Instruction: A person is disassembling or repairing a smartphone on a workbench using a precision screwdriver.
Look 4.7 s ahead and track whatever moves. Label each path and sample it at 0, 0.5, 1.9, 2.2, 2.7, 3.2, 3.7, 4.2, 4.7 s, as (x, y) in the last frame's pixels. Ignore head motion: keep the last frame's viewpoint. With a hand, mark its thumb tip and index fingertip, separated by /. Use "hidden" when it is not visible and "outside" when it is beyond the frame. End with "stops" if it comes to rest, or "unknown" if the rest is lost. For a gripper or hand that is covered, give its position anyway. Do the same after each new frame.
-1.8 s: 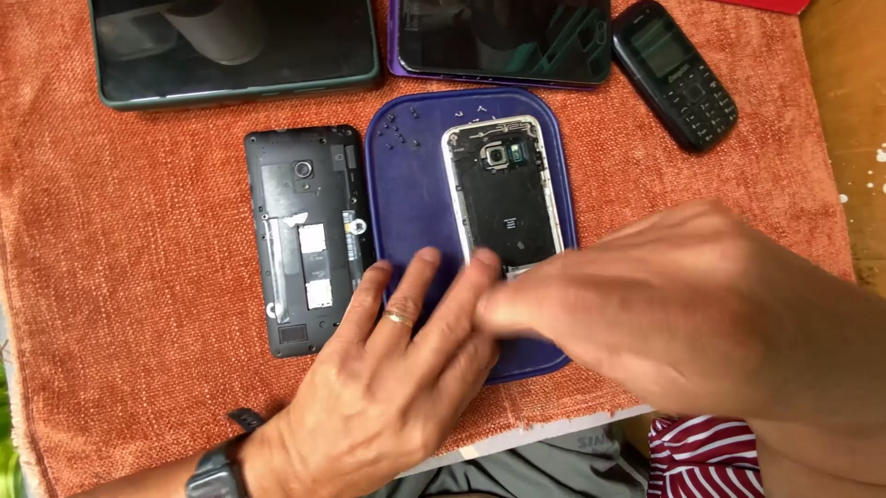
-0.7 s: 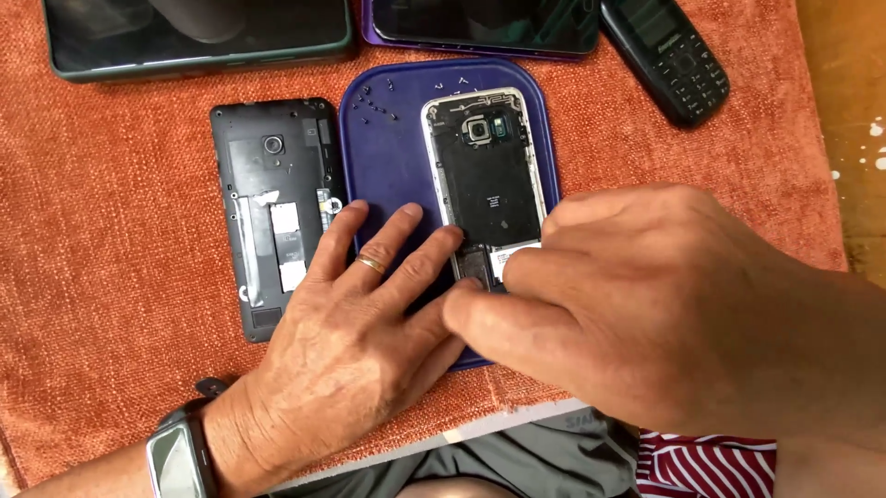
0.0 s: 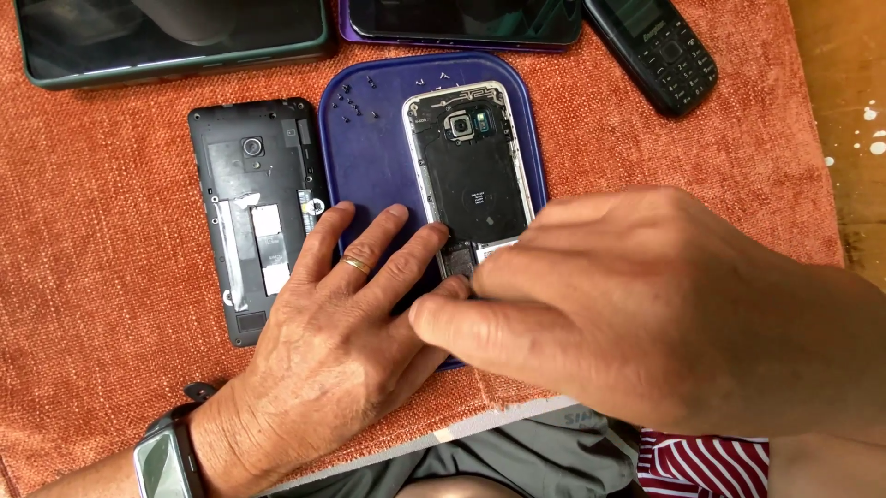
left hand: (464, 326)/(457, 282) (463, 319)/(466, 281) (477, 307)/(458, 275) (472, 311)/(463, 271) (480, 305)/(462, 269) (477, 308)/(468, 271) (481, 305)/(466, 265) (461, 308)/(465, 269) (477, 301)/(464, 266)
right hand: (474, 297)/(464, 332) (466, 295)/(456, 315) (480, 263)/(468, 285) (477, 265)/(471, 290) (482, 289)/(468, 285) (513, 333)/(459, 366) (512, 254)/(496, 278) (521, 324)/(442, 364) (506, 264)/(485, 292)

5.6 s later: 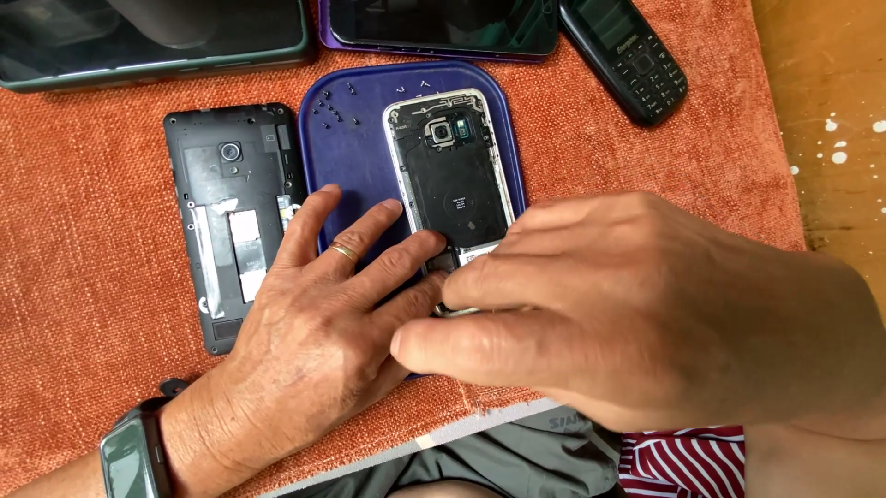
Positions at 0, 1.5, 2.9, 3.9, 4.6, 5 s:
left hand: (443, 321)/(442, 278) (452, 319)/(437, 286) (448, 324)/(427, 303) (334, 239)/(293, 173) (436, 383)/(453, 321) (444, 379)/(441, 314)
right hand: (469, 319)/(430, 351) (444, 317)/(446, 319) (500, 317)/(431, 310) (477, 356)/(401, 362) (463, 472)/(406, 397) (443, 441)/(401, 347)

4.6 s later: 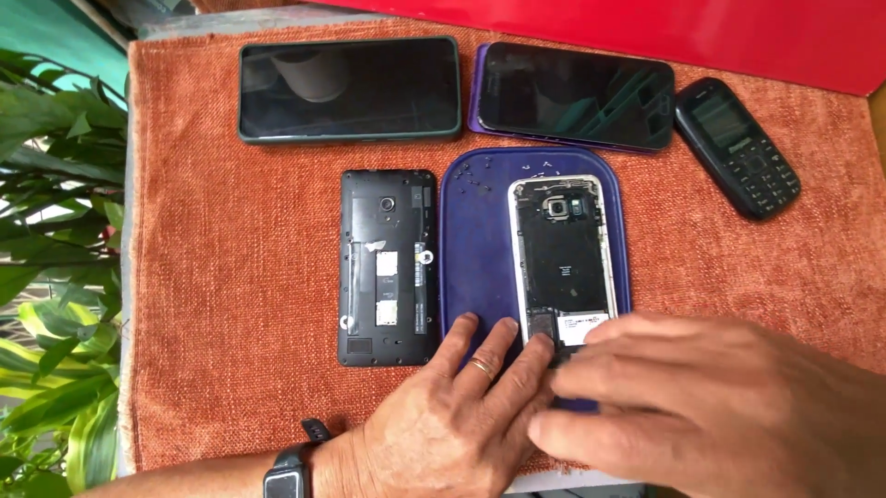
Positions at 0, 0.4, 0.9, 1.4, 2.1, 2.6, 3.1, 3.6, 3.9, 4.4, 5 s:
precision screwdriver: hidden (600, 385) (602, 385) (603, 385) hidden hidden (623, 379) hidden hidden hidden hidden
left hand: (540, 426)/(557, 372) (552, 424)/(555, 363) (562, 424)/(555, 351) (565, 440)/(538, 352) (554, 421)/(539, 351) (560, 423)/(535, 348) (559, 422)/(539, 348) (567, 431)/(539, 351) (564, 469)/(538, 354) (566, 442)/(538, 354) (531, 408)/(543, 360)
right hand: outside/(537, 430) (591, 470)/(538, 385) outside/(564, 364) outside/(544, 399) outside/(535, 412) (601, 490)/(540, 381) (570, 376)/(554, 369) (581, 437)/(526, 387) outside/(540, 375) (603, 381)/(565, 340) (597, 384)/(539, 365)

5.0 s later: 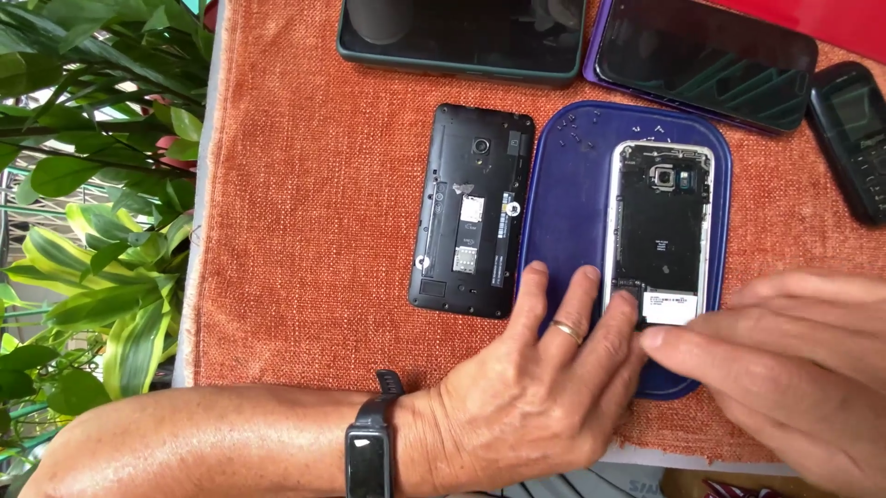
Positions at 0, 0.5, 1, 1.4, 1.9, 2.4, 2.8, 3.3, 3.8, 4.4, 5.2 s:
precision screwdriver: hidden hidden hidden hidden (821, 361) hidden hidden hidden (833, 387) hidden hidden
left hand: (628, 378)/(639, 333) (638, 439)/(639, 332) (643, 436)/(636, 332) (640, 403)/(630, 325) (645, 404)/(635, 318) (636, 402)/(636, 317) (651, 401)/(637, 328) (650, 410)/(640, 328) (633, 400)/(633, 319) (642, 398)/(637, 317) (632, 403)/(636, 318)
right hand: (698, 366)/(644, 337) (674, 463)/(646, 332) (724, 346)/(661, 340) (697, 331)/(680, 307) (726, 375)/(687, 355) (745, 339)/(698, 309) (734, 372)/(694, 348) (743, 375)/(692, 336) (778, 476)/(675, 372) (726, 398)/(646, 357) (712, 389)/(654, 341)

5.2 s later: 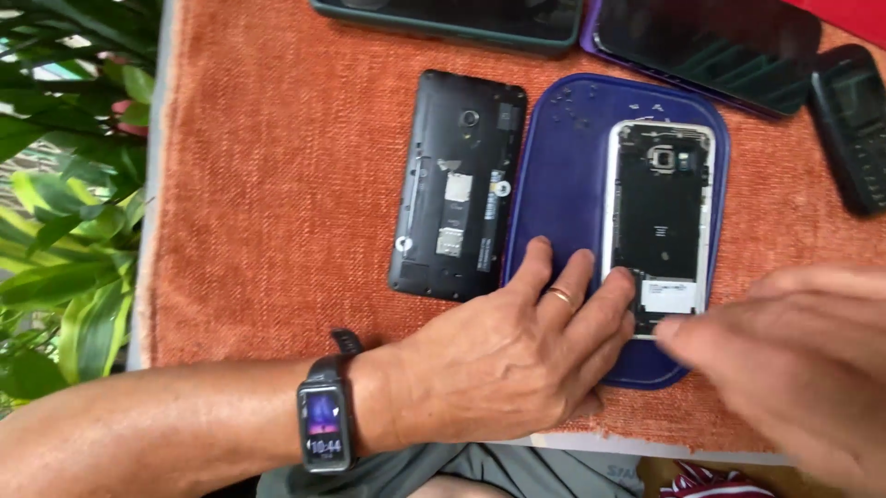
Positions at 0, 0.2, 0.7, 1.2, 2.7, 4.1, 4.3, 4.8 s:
precision screwdriver: hidden hidden hidden hidden (795, 338) (767, 358) (770, 359) (778, 363)
left hand: (616, 396)/(625, 309) (622, 395)/(630, 311) (621, 397)/(627, 309) (618, 392)/(626, 308) (597, 384)/(626, 317) (537, 391)/(588, 322) (564, 387)/(603, 303) (586, 386)/(613, 299)
right hand: (701, 384)/(644, 334) (727, 373)/(652, 331) (700, 354)/(674, 313) (714, 344)/(672, 343) (762, 323)/(711, 299) (737, 399)/(694, 358) (757, 382)/(704, 343) (786, 360)/(725, 332)

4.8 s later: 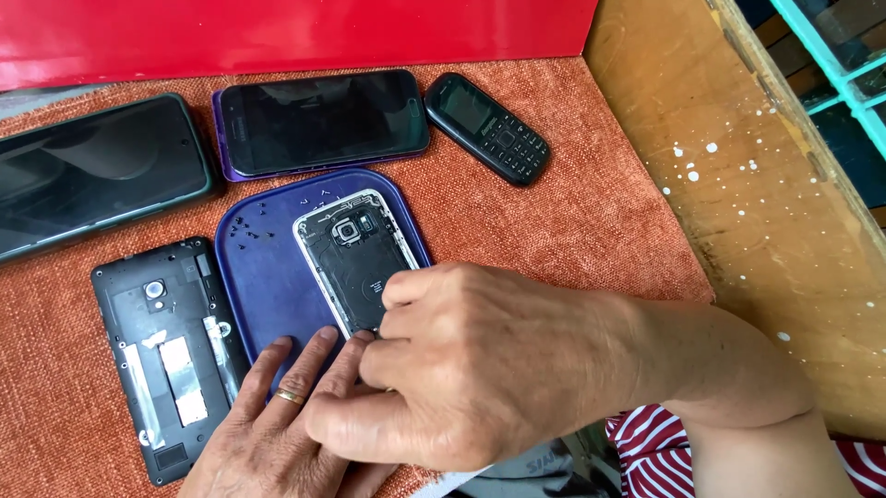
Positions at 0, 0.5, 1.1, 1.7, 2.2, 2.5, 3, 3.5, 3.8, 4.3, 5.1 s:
precision screwdriver: (380, 408) (382, 410) (388, 394) (394, 379) hidden hidden hidden hidden hidden hidden hidden
left hand: (405, 442)/(378, 359) (375, 450)/(382, 369) (398, 447)/(372, 361) (406, 446)/(377, 370) (403, 447)/(376, 368) (403, 455)/(377, 371) stops
right hand: (332, 430)/(347, 400) (330, 456)/(333, 429) (315, 447)/(337, 407) (327, 397)/(364, 396) (316, 444)/(327, 432) (317, 404)/(305, 391) (330, 414)/(297, 394) (316, 427)/(310, 394) (320, 417)/(337, 409) (314, 418)/(307, 406) (308, 445)/(301, 425)

